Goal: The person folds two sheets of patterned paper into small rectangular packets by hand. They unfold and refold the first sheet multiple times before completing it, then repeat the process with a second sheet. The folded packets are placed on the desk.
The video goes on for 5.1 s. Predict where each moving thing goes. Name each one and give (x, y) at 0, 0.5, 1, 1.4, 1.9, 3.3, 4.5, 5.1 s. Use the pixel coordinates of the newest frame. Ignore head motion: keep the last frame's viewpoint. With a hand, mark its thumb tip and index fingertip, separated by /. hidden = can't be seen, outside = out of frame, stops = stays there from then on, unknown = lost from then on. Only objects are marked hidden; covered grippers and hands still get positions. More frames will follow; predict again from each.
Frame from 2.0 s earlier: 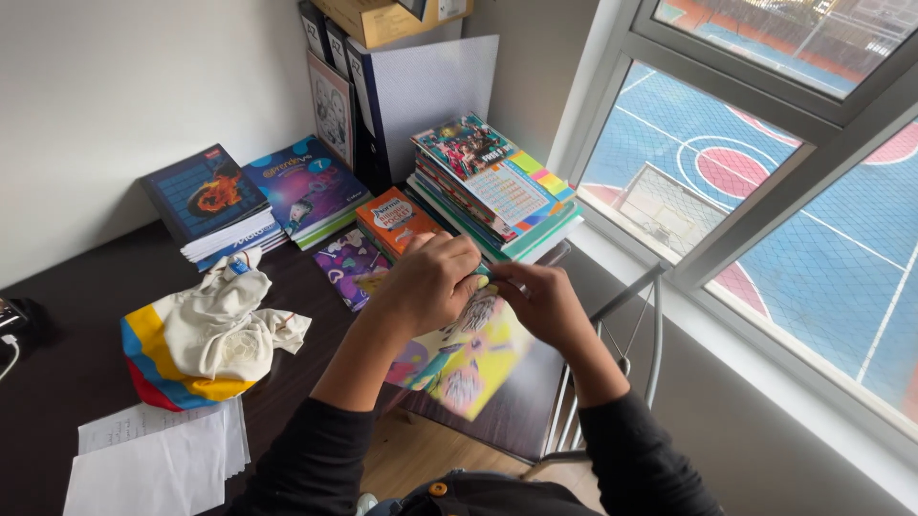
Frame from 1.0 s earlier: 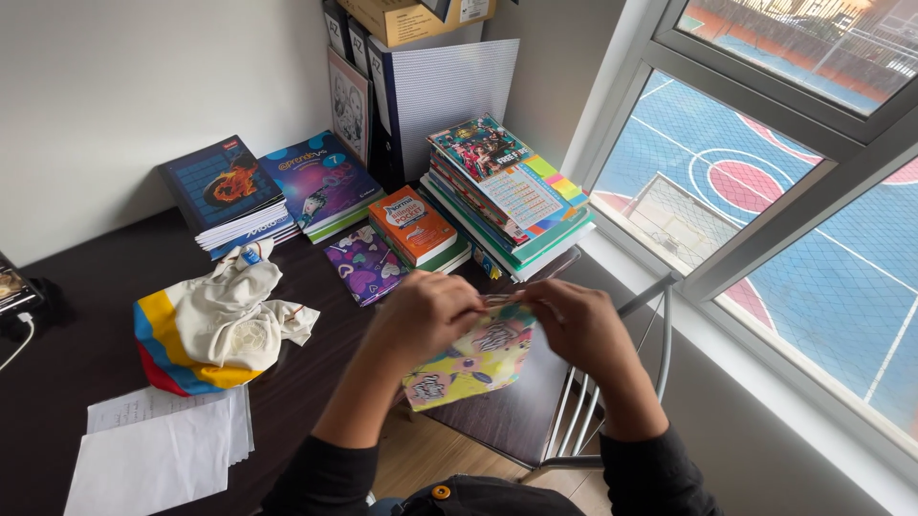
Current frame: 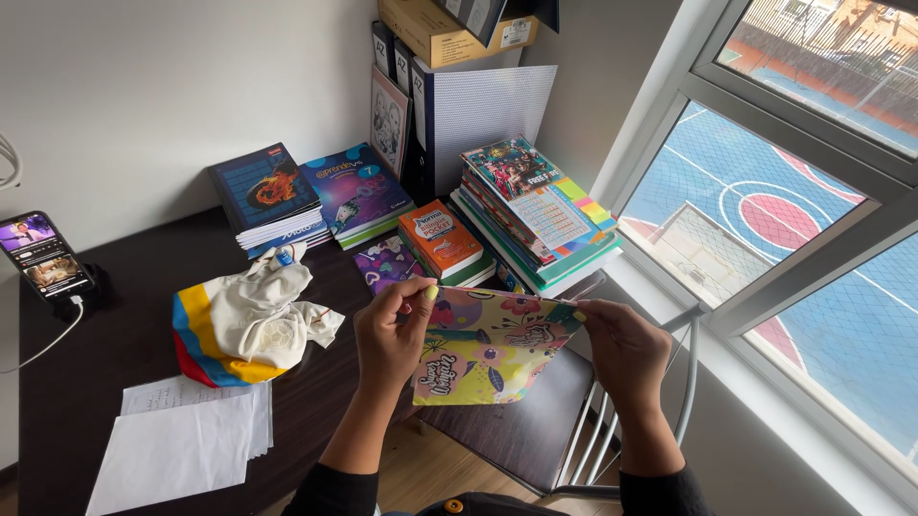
colorful floral "girl power" paper sheet: (485, 341) (508, 356) (514, 343) (500, 354) (474, 356) (277, 374) (306, 316) (409, 322)
left hand: (429, 292)/(431, 281) (466, 286)/(470, 272) (447, 292)/(451, 293) (493, 283)/(503, 279) (509, 272)/(521, 268) (324, 321)/(321, 313) (263, 281)/(270, 262) (360, 273)/(357, 283)
right hand: (586, 312)/(584, 305) (564, 305)/(560, 302) (579, 295)/(573, 295) (533, 291)/(541, 277) (533, 312)/(531, 324) (349, 323)/(348, 337) (359, 344)/(343, 316) (481, 306)/(473, 291)

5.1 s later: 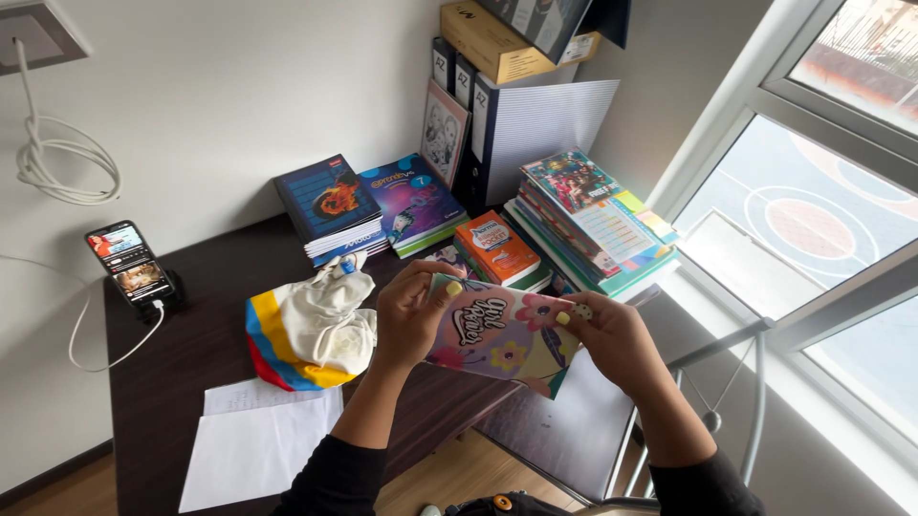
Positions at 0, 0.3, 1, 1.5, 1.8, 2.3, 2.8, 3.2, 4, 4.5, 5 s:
colorful floral "girl power" paper sheet: (499, 333) (536, 327) (569, 326) (589, 340) (602, 337) (613, 345) (613, 338) (616, 333) (612, 351) (635, 341) (628, 329)
left hand: (462, 286)/(456, 295) (471, 281)/(476, 285) (543, 300)/(544, 292) (553, 296)/(552, 270) (585, 298)/(589, 285) (625, 306)/(612, 299) (590, 290)/(589, 280) (594, 300)/(578, 258) (594, 303)/(601, 294) (611, 310)/(610, 308) (627, 284)/(625, 279)
right hand: (564, 318)/(554, 303) (607, 301)/(601, 295) (624, 307)/(621, 292) (631, 304)/(628, 287) (642, 297)/(642, 270) (642, 301)/(637, 291) (668, 301)/(667, 295) (671, 302)/(673, 297) (651, 318)/(643, 309) (669, 284)/(664, 289) (653, 273)/(651, 279)

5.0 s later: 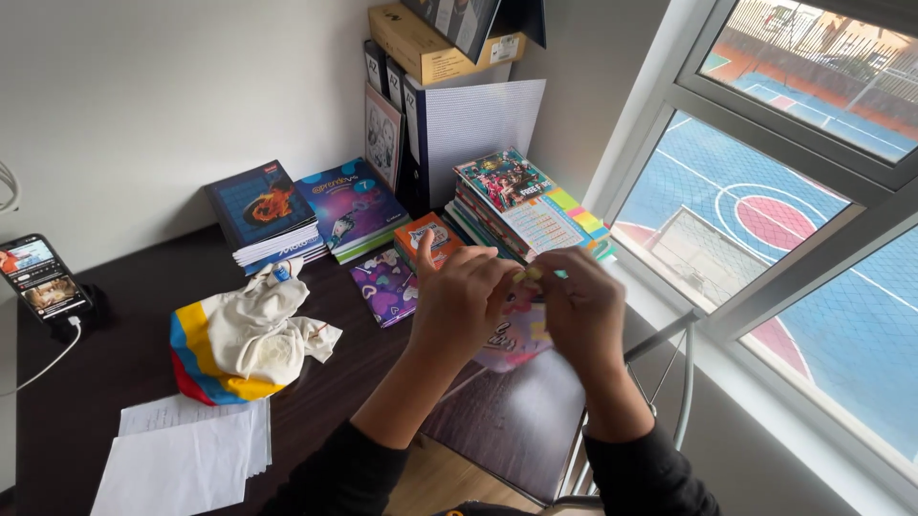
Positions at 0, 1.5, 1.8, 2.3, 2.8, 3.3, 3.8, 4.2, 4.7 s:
colorful floral "girl power" paper sheet: (516, 322) (473, 340) (513, 268) (478, 298) (426, 310) (447, 284) (421, 357) (397, 390) (307, 302)
left hand: (513, 277)/(515, 272) (438, 329)/(444, 326) (386, 333)/(412, 338) (464, 357)/(457, 303) (421, 313)/(412, 310) (419, 331)/(414, 302) (391, 342)/(393, 338) (386, 341)/(380, 338) (273, 299)/(276, 300)
right hand: (540, 265)/(536, 270) (506, 292)/(494, 292) (574, 270)/(559, 256) (426, 404)/(400, 308) (468, 332)/(477, 307) (476, 316)/(489, 291) (443, 338)/(434, 336) (404, 356)/(404, 361) (435, 329)/(437, 320)

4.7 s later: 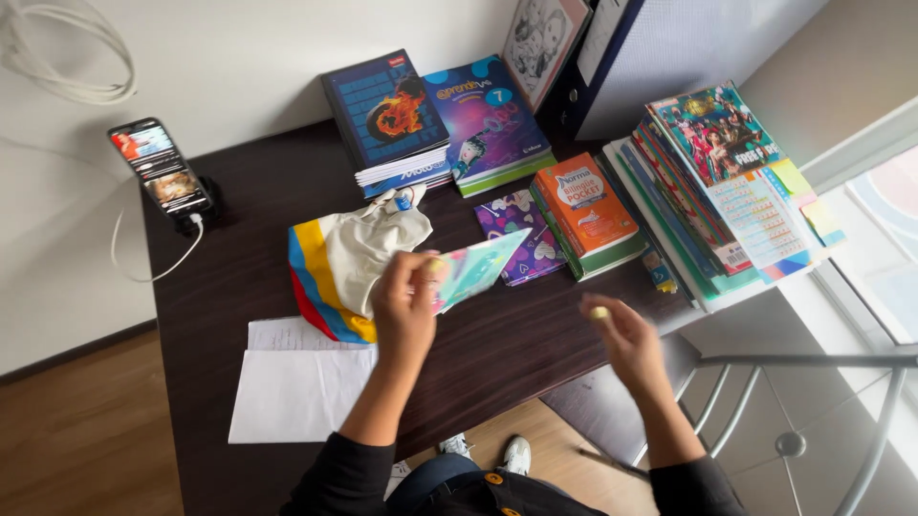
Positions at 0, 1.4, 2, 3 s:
colorful floral "girl power" paper sheet: (470, 272) (519, 231) stops
left hand: (432, 262)/(434, 264) (480, 220)/(481, 201) (491, 217)/(493, 201) (502, 264)/(495, 240)
right hand: (591, 312)/(592, 298) (543, 267)/(518, 248) (517, 280)/(515, 267) (508, 286)/(515, 256)

